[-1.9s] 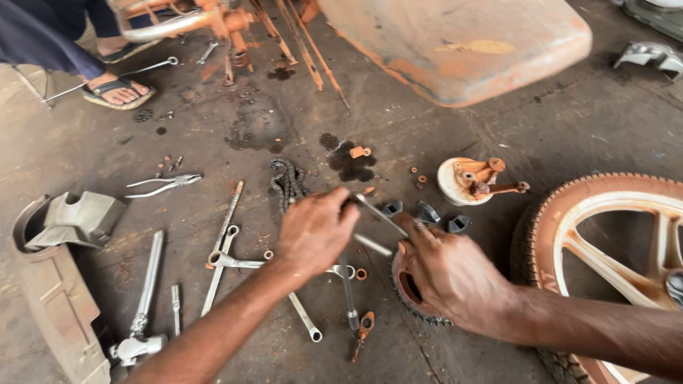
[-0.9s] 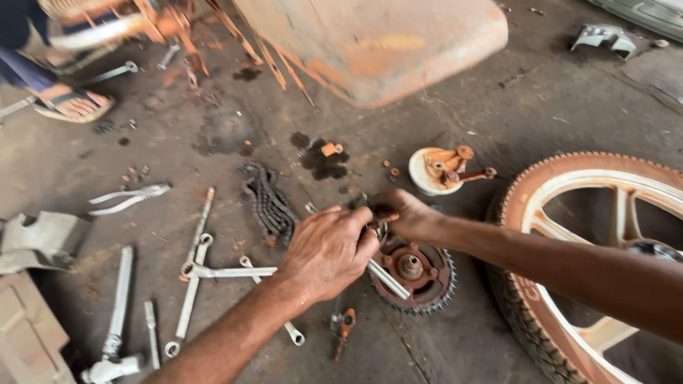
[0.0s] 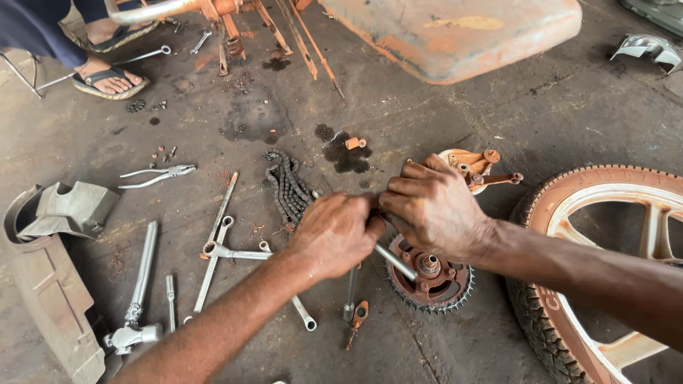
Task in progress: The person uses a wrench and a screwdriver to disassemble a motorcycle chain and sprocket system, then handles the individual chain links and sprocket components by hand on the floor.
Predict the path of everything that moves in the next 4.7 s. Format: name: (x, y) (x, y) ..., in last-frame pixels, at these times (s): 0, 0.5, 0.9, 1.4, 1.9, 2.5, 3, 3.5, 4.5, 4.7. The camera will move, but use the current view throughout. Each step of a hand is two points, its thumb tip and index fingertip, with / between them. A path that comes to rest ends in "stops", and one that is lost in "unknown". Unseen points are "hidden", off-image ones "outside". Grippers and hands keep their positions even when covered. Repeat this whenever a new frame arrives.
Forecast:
silver open-end wrench: (393, 217) (339, 217) (327, 206) (390, 185) (394, 186) (377, 185) (378, 179) (395, 217) (397, 198) (415, 224)
steel T-handle socket wrench: (378, 250) (307, 215) (289, 216) (309, 231) (337, 234) (348, 237) (361, 249) (364, 253) (378, 273) (380, 237)
rusty chain adjuster bolt: (377, 212) (310, 182) (292, 182) (312, 194) (334, 195) (355, 196) (363, 196) (363, 211) (385, 229) (379, 203)
left hand: (376, 220)/(364, 226) (304, 190)/(300, 196) (283, 188)/(289, 193) (307, 202)/(302, 205) (321, 211)/(323, 207) (338, 208)/(328, 211) (349, 218)/(339, 223) (353, 221)/(344, 223) (380, 235)/(366, 238) (381, 215)/(370, 218)
right hand: (397, 214)/(387, 199) (355, 227)/(352, 217) (334, 221)/(345, 215) (380, 158)/(385, 159) (383, 193)/(372, 182) (378, 187)/(362, 176) (376, 175)/(369, 179) (405, 237)/(385, 219) (404, 175)/(401, 164) (448, 253)/(441, 228)

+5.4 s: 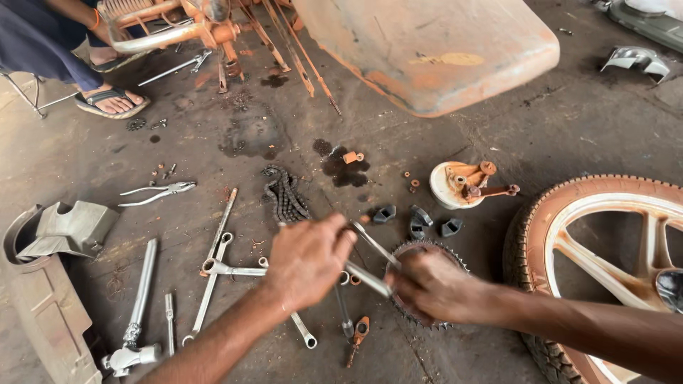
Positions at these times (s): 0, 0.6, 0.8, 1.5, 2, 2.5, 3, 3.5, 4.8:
silver open-end wrench: (382, 251) (396, 233) (391, 255) (380, 245) (393, 247) (396, 213) (355, 227) (409, 256) (410, 219)
steel T-handle socket wrench: (353, 269) (352, 262) (373, 299) (364, 316) (354, 268) (364, 278) (360, 315) (370, 275) (383, 300)
rusty chain adjuster bolt: (353, 224) (354, 215) (382, 246) (381, 254) (355, 216) (372, 227) (374, 256) (373, 221) (400, 249)
left hand: (351, 234)/(339, 240) (353, 227)/(345, 236) (378, 251)/(363, 252) (373, 265)/(358, 266) (360, 228)/(349, 232) (373, 240)/(359, 242) (372, 265)/(357, 265) (379, 237)/(368, 243) (391, 249)/(377, 252)
right hand: (393, 278)/(394, 275) (423, 268)/(419, 233) (358, 270)/(352, 250) (341, 244)/(330, 228) (423, 306)/(418, 291) (437, 218)/(435, 210) (326, 211)/(312, 201) (434, 301)/(430, 284) (423, 188)/(411, 179)

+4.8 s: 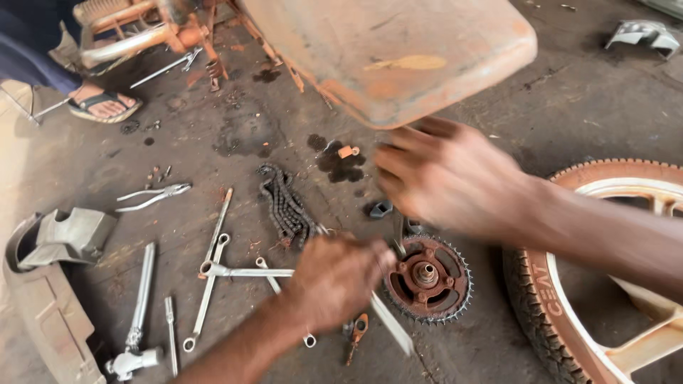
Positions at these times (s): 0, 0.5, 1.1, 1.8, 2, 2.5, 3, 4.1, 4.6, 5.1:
silver open-end wrench: (400, 222) (379, 254) (407, 250) (404, 241) (407, 276) (399, 234) (362, 212) (416, 251) (407, 230) (423, 246)
steel T-handle socket wrench: (377, 306) (357, 306) (363, 277) (357, 288) (376, 302) (355, 283) (352, 308) (365, 277) (378, 312) (353, 278)
rusty chain adjuster bolt: (393, 253) (369, 245) (371, 228) (369, 232) (391, 246) (363, 233) (367, 249) (378, 223) (399, 260) (365, 228)
left hand: (383, 253)/(370, 256) (369, 250)/(354, 258) (371, 234)/(356, 245) (367, 240)/(353, 250) (388, 251)/(371, 263) (370, 241)/(355, 249) (376, 256)/(364, 258) (376, 232)/(362, 243) (397, 264)/(383, 264) (365, 234)/(352, 242)
right hand: (412, 189)/(399, 180) (356, 273)/(351, 259) (443, 282)/(441, 260) (442, 267)/(434, 242) (394, 295)/(392, 289) (436, 242)/(423, 229) (342, 178)/(334, 167) (446, 287)/(431, 260) (413, 181)/(396, 171) (475, 272)/(470, 265)

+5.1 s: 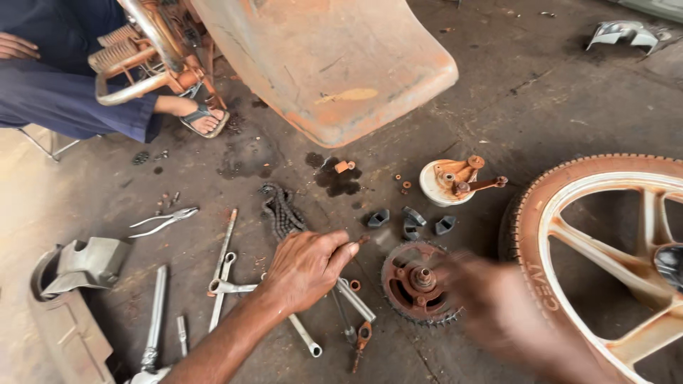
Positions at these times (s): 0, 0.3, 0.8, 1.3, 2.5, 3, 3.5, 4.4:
silver open-end wrench: (416, 256) (427, 219) (382, 224) (387, 192) (358, 376) outside stops
steel T-handle socket wrench: (344, 288) (364, 322) (351, 330) (340, 302) (229, 306) (264, 380) outside outside
rusty chain adjuster bolt: (361, 241) (388, 271) (367, 266) (355, 230) (392, 185) stops
left hand: (353, 245)/(342, 253) (376, 276)/(364, 276) (365, 284)/(355, 251) (346, 271)/(322, 233) (247, 278)/(247, 294) (290, 355)/(281, 350) outside (262, 333)/(253, 312)
right hand: (463, 279)/(459, 273) (441, 259)/(427, 246) (377, 252)/(375, 251) (372, 218)/(377, 217) outside outside/(352, 353) (430, 300)/(432, 286) (449, 278)/(450, 275)

